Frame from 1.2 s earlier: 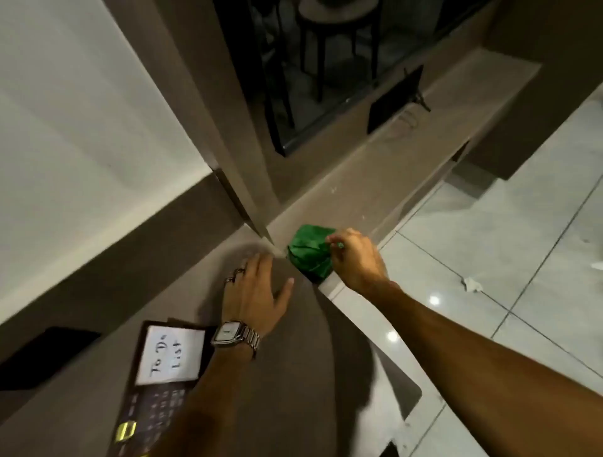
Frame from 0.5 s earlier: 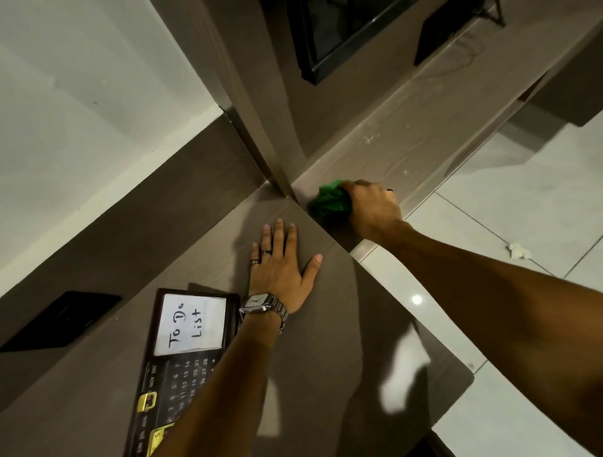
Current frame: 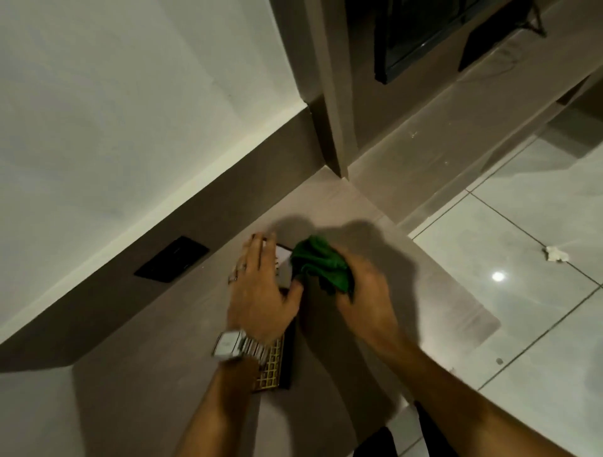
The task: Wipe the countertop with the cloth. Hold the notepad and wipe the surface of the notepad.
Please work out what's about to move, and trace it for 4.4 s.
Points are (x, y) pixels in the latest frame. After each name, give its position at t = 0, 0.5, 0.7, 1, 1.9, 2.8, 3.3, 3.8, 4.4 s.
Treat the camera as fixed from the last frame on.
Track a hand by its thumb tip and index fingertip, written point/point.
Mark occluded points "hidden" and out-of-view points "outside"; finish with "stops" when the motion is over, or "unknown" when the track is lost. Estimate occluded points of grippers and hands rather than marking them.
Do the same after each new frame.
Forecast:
green cloth: (320, 264) (269, 318) (269, 320) (269, 318) (264, 314) (299, 347) (303, 319) (309, 262) (305, 292)
dark calendar notepad with To Do List note: (273, 318) (267, 310) (266, 311) (268, 309) stops
left hand: (305, 277)/(271, 232) (264, 365)/(235, 297) (269, 364)/(235, 298) (268, 365)/(235, 297) (268, 362)/(236, 296) (270, 363)/(236, 292) stops
right hand: (339, 287)/(331, 248) (279, 349)/(263, 308) (277, 342)/(256, 306) (283, 336)/(260, 300) (283, 335)/(257, 297) (303, 341)/(289, 332) (310, 308)/(289, 303) (315, 271)/(308, 257) (317, 291)/(320, 285)

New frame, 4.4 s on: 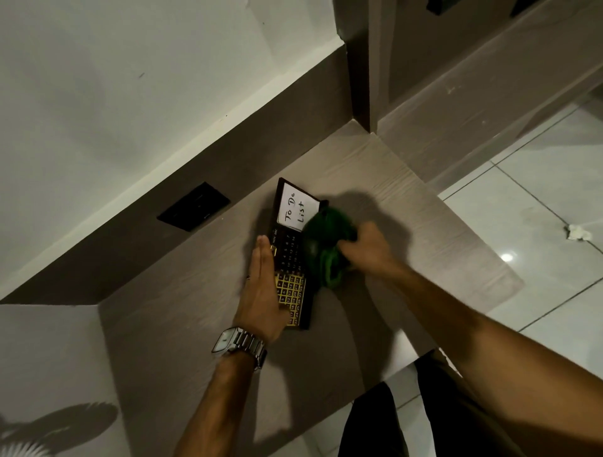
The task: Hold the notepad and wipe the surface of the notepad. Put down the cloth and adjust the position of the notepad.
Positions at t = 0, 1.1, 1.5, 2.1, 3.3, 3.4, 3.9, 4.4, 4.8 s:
green cloth: (328, 245) (319, 281) (308, 272) (305, 263) (428, 123) (423, 116) (415, 137) (418, 145) (418, 145)
left hand: (289, 307)/(263, 234) (290, 305)/(262, 234) (296, 307)/(263, 235) (293, 303)/(263, 232) (408, 176)/(362, 148) (410, 171)/(363, 146) (409, 175)/(363, 153) (329, 194)/(288, 158) (261, 322)/(256, 318)
right hand: (341, 243)/(343, 239) (331, 274)/(335, 269) (321, 270)/(311, 261) (317, 261)/(308, 253) (440, 129)/(433, 106) (436, 129)/(434, 98) (408, 150)/(399, 155) (312, 164)/(304, 153) (291, 170)/(284, 172)

